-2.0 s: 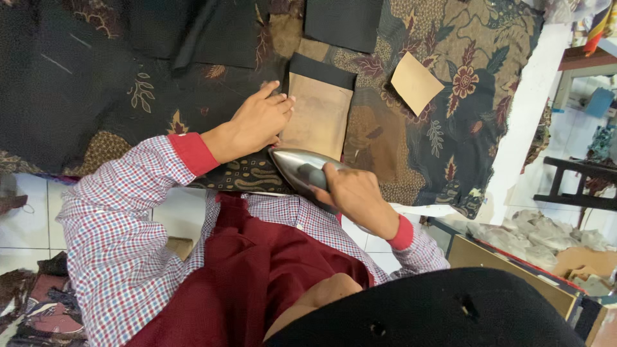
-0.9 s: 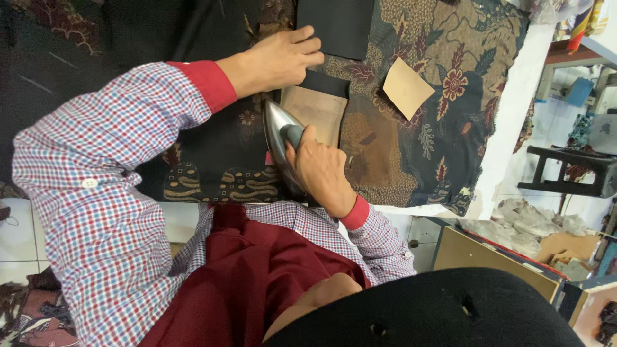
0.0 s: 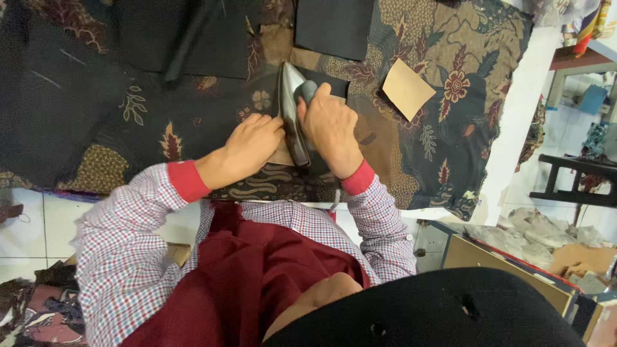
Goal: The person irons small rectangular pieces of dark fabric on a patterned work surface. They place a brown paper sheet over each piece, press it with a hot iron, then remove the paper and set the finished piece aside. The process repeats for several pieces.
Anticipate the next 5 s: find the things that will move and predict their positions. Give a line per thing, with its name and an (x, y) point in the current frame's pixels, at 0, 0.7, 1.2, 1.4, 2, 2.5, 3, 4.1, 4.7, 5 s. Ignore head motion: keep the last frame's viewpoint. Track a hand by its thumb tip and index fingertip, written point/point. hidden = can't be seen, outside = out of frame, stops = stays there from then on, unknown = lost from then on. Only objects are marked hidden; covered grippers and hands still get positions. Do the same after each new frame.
silver and gray clothes iron: (299, 111) (490, 126) (491, 119) stops
small tan paper card: (408, 90) (408, 90) (391, 70) (274, 99) (279, 106) (279, 78) (426, 76) stops
black fabric piece with pink trim: (308, 119) (308, 119) (308, 119) (308, 119) (308, 119) (308, 119) (308, 119) (322, 116) (322, 123) (320, 126)
left hand: (273, 144)/(281, 134) (298, 145)/(297, 136) (307, 154)/(309, 147) (314, 156)/(317, 147) (314, 160)/(315, 153) (308, 148)/(314, 139) (324, 122)/(327, 120) (333, 130)/(344, 116) (333, 128)/(340, 116) (328, 131)/(338, 117)
right hand: (299, 98)/(321, 100) (484, 140)/(495, 142) (388, 97)/(380, 70) (299, 127)/(271, 114) (289, 127)/(268, 119) (303, 99)/(278, 77) (363, 106)/(364, 100) (356, 102)/(361, 96) (350, 115)/(353, 100) (353, 125)/(354, 106)

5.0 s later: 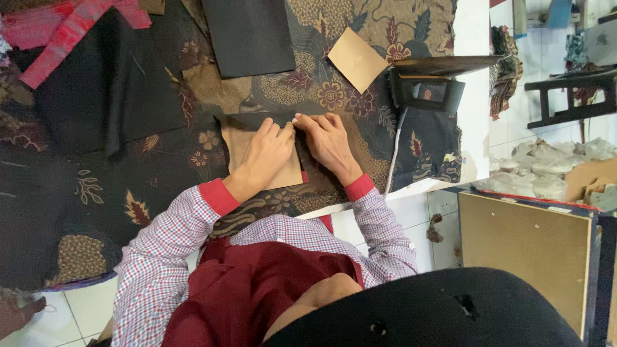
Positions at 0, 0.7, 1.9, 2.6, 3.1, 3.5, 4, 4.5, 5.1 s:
silver and gray clothes iron: (434, 83) (417, 82) (327, 140) (327, 140) (327, 140) (327, 140) (327, 140) (327, 140) (311, 126)
left hand: (283, 145)/(288, 128) (286, 151)/(293, 132) (223, 136)/(215, 128) (228, 140)/(224, 122) (222, 141)/(226, 121) (225, 140)/(229, 125) (227, 140)/(224, 128) (227, 139)/(220, 121) (228, 140)/(226, 132)
right hand: (305, 131)/(296, 115) (415, 93)/(427, 91) (235, 128)/(235, 101) (240, 103)/(242, 101) (236, 101)/(241, 100) (231, 117)/(231, 113) (234, 126)/(228, 118) (238, 135)/(225, 123) (297, 113)/(326, 106)

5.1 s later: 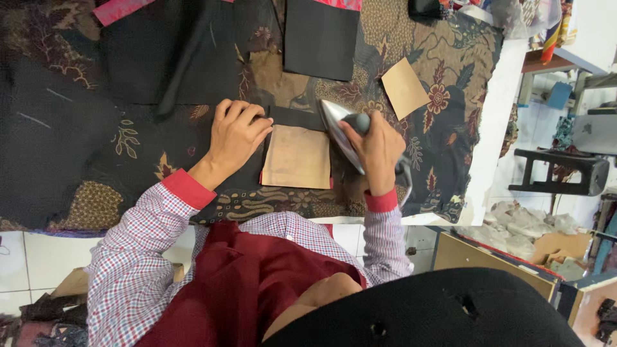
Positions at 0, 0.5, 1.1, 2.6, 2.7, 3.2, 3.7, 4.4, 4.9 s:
silver and gray clothes iron: (355, 138) (311, 112) (331, 124) (480, 127) stops
large brown paper sheet: (298, 156) (298, 156) (298, 156) (298, 156) (298, 156) (298, 156) (298, 156) (312, 168) (422, 114)
small tan paper card: (405, 89) (405, 89) (405, 89) (333, 105) (316, 114) (310, 129) (308, 136) (371, 123) (371, 123)
left hand: (267, 130)/(269, 122) (267, 129)/(266, 124) (257, 122)/(268, 115) (264, 132)/(266, 119) (264, 132)/(266, 119) (264, 132)/(263, 119) (260, 123)/(270, 112) (259, 124)/(265, 114) (245, 171)/(247, 166)
right hand: (339, 123)/(367, 124) (289, 115)/(316, 103) (305, 132)/(329, 121) (332, 126)/(323, 105) (311, 135)/(300, 109) (312, 148)/(295, 123) (307, 149)/(296, 125) (344, 183)/(336, 180) (341, 181)/(340, 174)

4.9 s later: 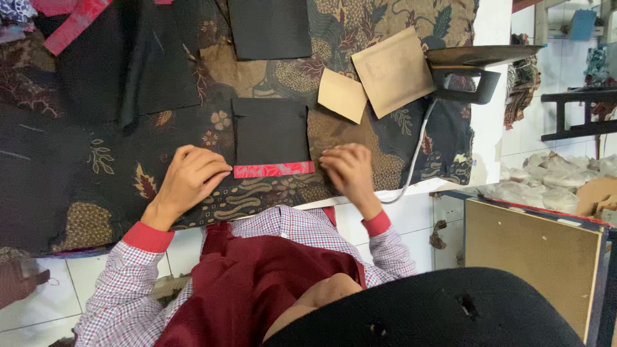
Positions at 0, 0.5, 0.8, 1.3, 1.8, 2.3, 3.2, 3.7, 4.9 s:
silver and gray clothes iron: (469, 70) (469, 70) (469, 70) (469, 70) (469, 70) (469, 70) (469, 70) (469, 70) (331, 147)
black fabric piece with pink trim: (272, 138) (271, 140) (271, 140) (277, 44) (273, 5) (265, 21) stops
black fabric piece with pink trim: (109, 59) (109, 59) (109, 59) (109, 59) (109, 59) (109, 59) (109, 59) (114, 43) (269, 139)
left hand: (225, 175)/(225, 169) (228, 175)/(240, 167) (242, 157)/(241, 150) (230, 9)/(232, 11) outside (245, 26)/outside (159, 23)/(165, 15) (112, 20)/(100, 13) (259, 106)/(250, 94)
right hand: (327, 164)/(324, 157) (301, 182)/(305, 164) (302, 177)/(304, 166) (318, 11)/(319, 15) outside outside (337, 83)/(328, 71) (398, 107)/(422, 101) (319, 138)/(338, 131)

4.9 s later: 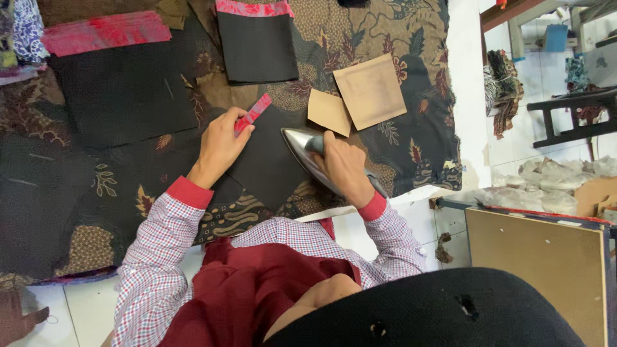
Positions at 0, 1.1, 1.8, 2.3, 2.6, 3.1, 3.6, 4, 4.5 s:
silver and gray clothes iron: (323, 161) (443, 92) stops
large brown paper sheet: (370, 92) (370, 92) (366, 85) (285, 112) (257, 147) (260, 151) stops
black fabric piece with pink trim: (262, 156) (262, 127) (258, 139) stops
left hand: (252, 127)/(244, 116) (257, 111)/(259, 93) (264, 180)/(268, 174) (270, 199)/(260, 194) (234, 166)/(225, 138) (249, 185)/(240, 131) stops
right hand: (311, 154)/(329, 146) (395, 129)/(411, 121) (361, 127)/(363, 113) (332, 161)/(318, 144) (299, 181)/(285, 168) (292, 183)/(287, 165) (290, 185)/(290, 157) stops

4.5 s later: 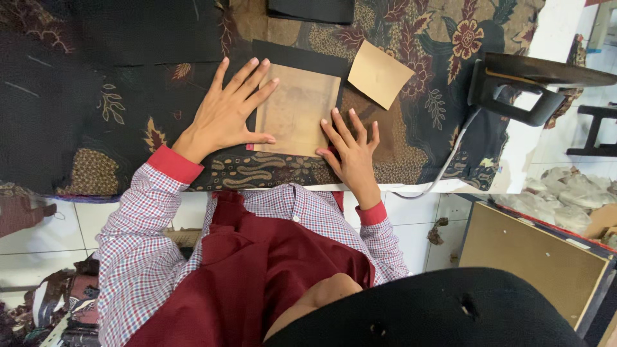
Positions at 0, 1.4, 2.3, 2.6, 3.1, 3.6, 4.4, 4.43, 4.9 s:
silver and gray clothes iron: (526, 86) (526, 86) (529, 80) (432, 138) (347, 164) (344, 138) (346, 164) (349, 167) (498, 90)
left hand: (275, 143)/(276, 79) (321, 141)/(350, 119) (314, 143)/(331, 133) (312, 149)/(327, 135) (309, 149)/(321, 136) (297, 143)/(314, 114) (299, 133)/(340, 100) (299, 134)/(338, 101) (294, 139)/(333, 102)
right hand: (316, 152)/(324, 120) (329, 150)/(341, 149) (519, 95)/(526, 95) (449, 134)/(453, 127) (354, 157)/(372, 163) (352, 128)/(371, 135) (349, 156)/(370, 156) (355, 157)/(375, 156) (486, 105)/(503, 101)

